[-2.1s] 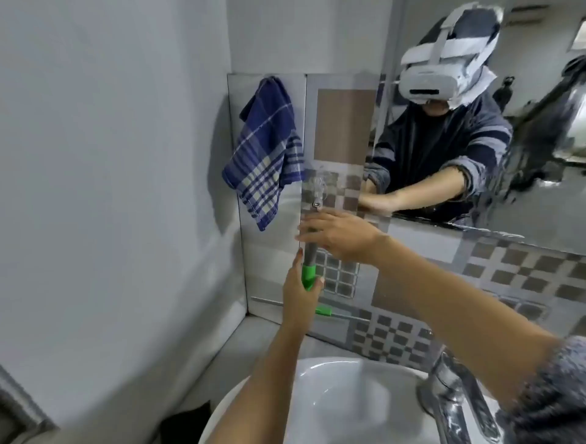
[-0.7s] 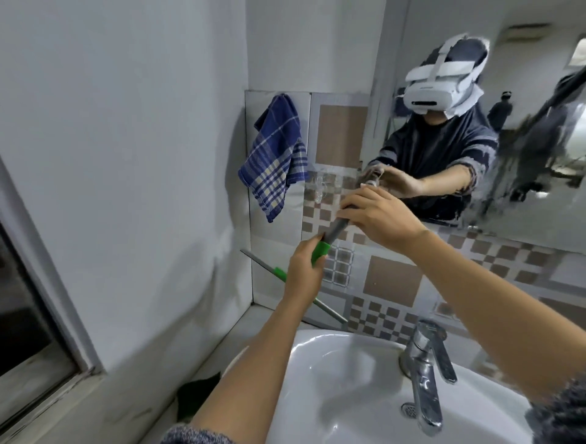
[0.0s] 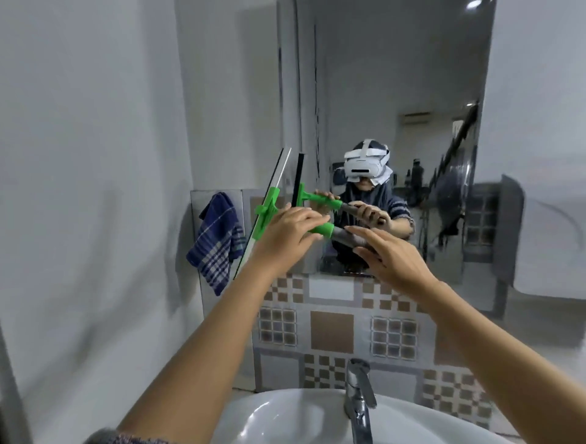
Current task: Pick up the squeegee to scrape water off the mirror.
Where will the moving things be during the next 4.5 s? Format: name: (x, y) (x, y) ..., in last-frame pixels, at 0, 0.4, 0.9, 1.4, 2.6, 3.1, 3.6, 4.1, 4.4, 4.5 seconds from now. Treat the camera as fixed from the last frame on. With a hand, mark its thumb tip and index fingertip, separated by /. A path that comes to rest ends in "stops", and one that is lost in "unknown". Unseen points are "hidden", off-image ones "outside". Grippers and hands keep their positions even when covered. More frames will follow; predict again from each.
green and gray squeegee: (311, 226) (332, 159) (325, 72) (316, 67) (335, 50) (423, 45) (452, 86) (398, 118) (358, 133) (349, 134)
left hand: (320, 231)/(326, 209) (349, 163)/(316, 143) (331, 79)/(308, 58) (303, 152)/(291, 138) (307, 170)/(287, 157) (309, 177)/(290, 162) (312, 178)/(291, 160) (300, 194)/(286, 166) (295, 203)/(286, 172) (295, 204)/(285, 173)
right hand: (356, 246)/(349, 224) (380, 185)/(366, 164) (352, 96)/(346, 61) (337, 80)/(330, 47) (365, 53)/(344, 24) (453, 54)/(442, 23) (458, 113)/(468, 80) (383, 143)/(413, 119) (342, 148)/(371, 134) (333, 148)/(361, 136)

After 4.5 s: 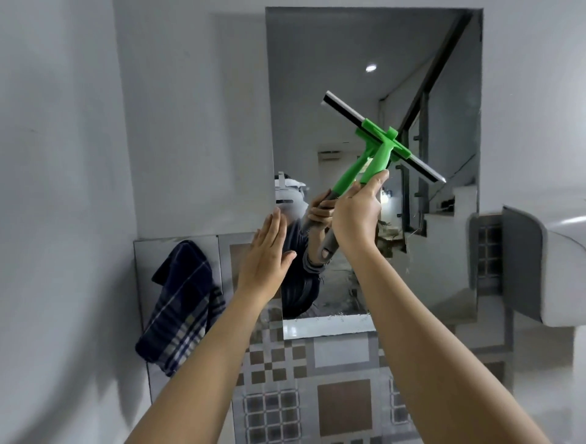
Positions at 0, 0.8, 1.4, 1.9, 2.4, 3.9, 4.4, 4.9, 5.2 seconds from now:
green and gray squeegee: (377, 165) (345, 185) (407, 184) (481, 197) (463, 225) (370, 242) (414, 247) (473, 268) (464, 295)
left hand: (294, 250)/(282, 213) (296, 265)/(279, 237) (310, 271)/(282, 253) (310, 269)/(281, 252) (315, 276)/(283, 251) (300, 303)/(278, 280) (303, 301)/(277, 283) (304, 300)/(278, 281) (304, 301)/(277, 271)
right hand: (359, 182)/(388, 168) (352, 217)/(360, 178) (437, 204)/(422, 169) (503, 224)/(496, 188) (457, 254)/(478, 222) (387, 281)/(385, 240) (446, 273)/(427, 241) (493, 305)/(491, 268) (464, 333)/(482, 295)

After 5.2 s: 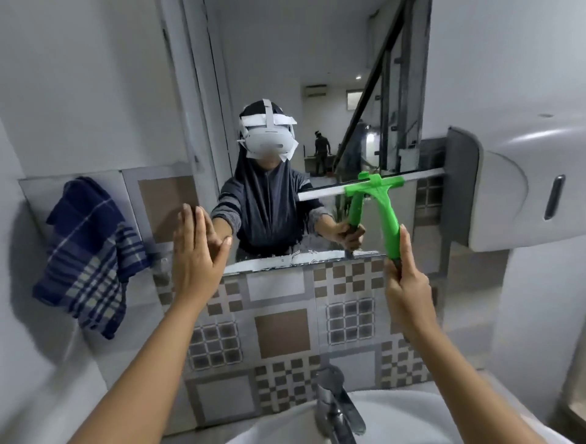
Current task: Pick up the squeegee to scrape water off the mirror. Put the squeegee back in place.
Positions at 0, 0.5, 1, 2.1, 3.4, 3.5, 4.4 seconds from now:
green and gray squeegee: (389, 224) (341, 260) (306, 279) (278, 315) (294, 344) (281, 340) (156, 338)
left hand: (229, 238)/(197, 208) (210, 225)/(197, 186) (207, 224)/(196, 186) (206, 222)/(196, 186) (272, 355)/(286, 313) (252, 354)/(267, 314) (164, 356)/(162, 350)
right hand: (386, 262)/(405, 224) (317, 277)/(348, 256) (281, 299)/(314, 277) (263, 354)/(283, 321) (320, 357)/(290, 320) (309, 353)/(281, 316) (162, 273)/(193, 218)

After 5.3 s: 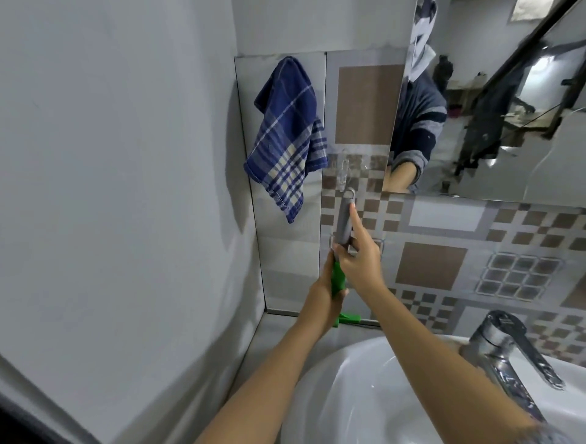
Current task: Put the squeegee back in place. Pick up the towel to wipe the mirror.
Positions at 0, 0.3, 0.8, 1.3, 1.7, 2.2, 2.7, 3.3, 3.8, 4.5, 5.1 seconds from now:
blue plaid towel: (287, 137) (287, 137) (287, 137) (287, 137) (287, 137) (303, 124) (411, 165) outside (524, 284) (507, 253) (492, 272)
left hand: (343, 267)/(341, 241) (344, 283)/(334, 249) (345, 279)/(332, 244) (298, 238)/(295, 222) (263, 75)/(256, 59) (262, 66)/(267, 59) (367, 51)/(383, 34) outside (483, 152)/(482, 144) (415, 179)/(414, 175) (506, 215)/(495, 200)
right hand: (333, 244)/(354, 202) (331, 243)/(347, 199) (335, 237)/(351, 195) (352, 202)/(358, 176) (299, 67)/(304, 47) (302, 46)/(299, 26) (429, 78)/(421, 49) outside (585, 242)/outside outside (527, 204)/(522, 206)

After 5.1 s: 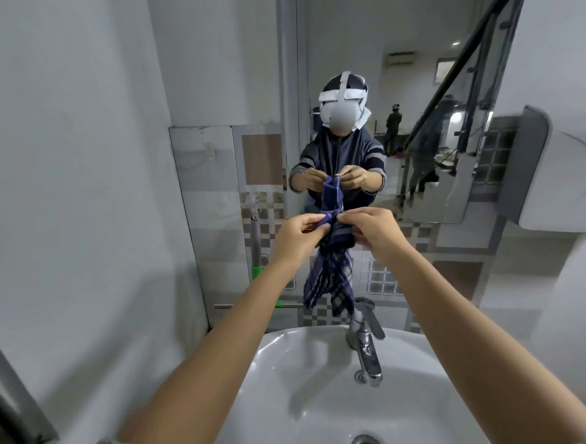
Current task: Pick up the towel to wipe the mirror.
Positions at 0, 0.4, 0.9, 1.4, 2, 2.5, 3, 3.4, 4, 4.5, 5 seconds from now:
blue plaid towel: (330, 264) (329, 258) (312, 250) (364, 222) (334, 143) (376, 32) outside (365, 1) (357, 21) outside outside
left hand: (328, 226)/(326, 218) (326, 228)/(323, 209) (304, 208)/(316, 191) (341, 191)/(339, 176) (326, 94)/(330, 84) (309, 85)/(300, 58) (305, 93)/(298, 63) (307, 95)/(299, 64) (307, 94)/(299, 58) (307, 98)/(298, 62) (307, 102)/(296, 70)
right hand: (339, 219)/(337, 220) (334, 222)/(331, 212) (335, 211)/(331, 204) (359, 165)/(361, 161) (357, 100)/(351, 98) outside outside outside (319, 13)/outside outside outside

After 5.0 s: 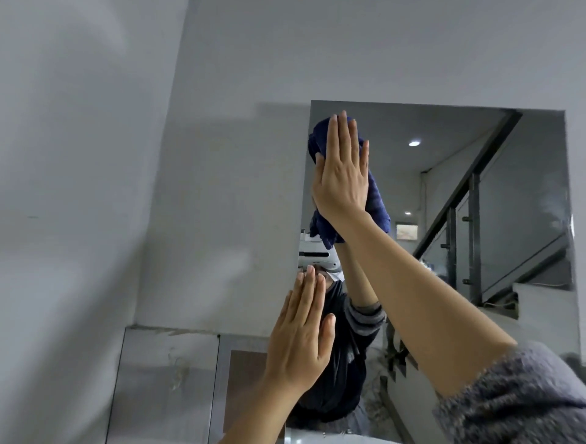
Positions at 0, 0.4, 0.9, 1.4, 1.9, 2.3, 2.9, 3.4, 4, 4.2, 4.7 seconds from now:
blue plaid towel: (348, 181) (352, 163) (530, 177) (497, 201) (333, 228) (434, 245) (511, 288) (334, 282) (526, 333) (558, 358) (386, 346)
left hand: (330, 316)/(319, 277) (331, 316)/(318, 276) (332, 314)/(317, 274) (332, 318)/(314, 275) (322, 334)/(301, 295) (323, 336)/(300, 296) (319, 343)/(299, 299) (309, 358)/(292, 318) (322, 365)/(298, 323) (324, 373)/(297, 329) (305, 405)/(286, 361)
right hand: (324, 153)/(339, 118) (331, 138)/(327, 99) (524, 142)/(547, 108) (500, 166)/(530, 142) (299, 215)/(287, 183) (405, 221)/(407, 188) (520, 257)/(552, 238) (303, 272)/(287, 243) (514, 299)/(528, 273) (561, 325)/outside (370, 317)/(387, 287)

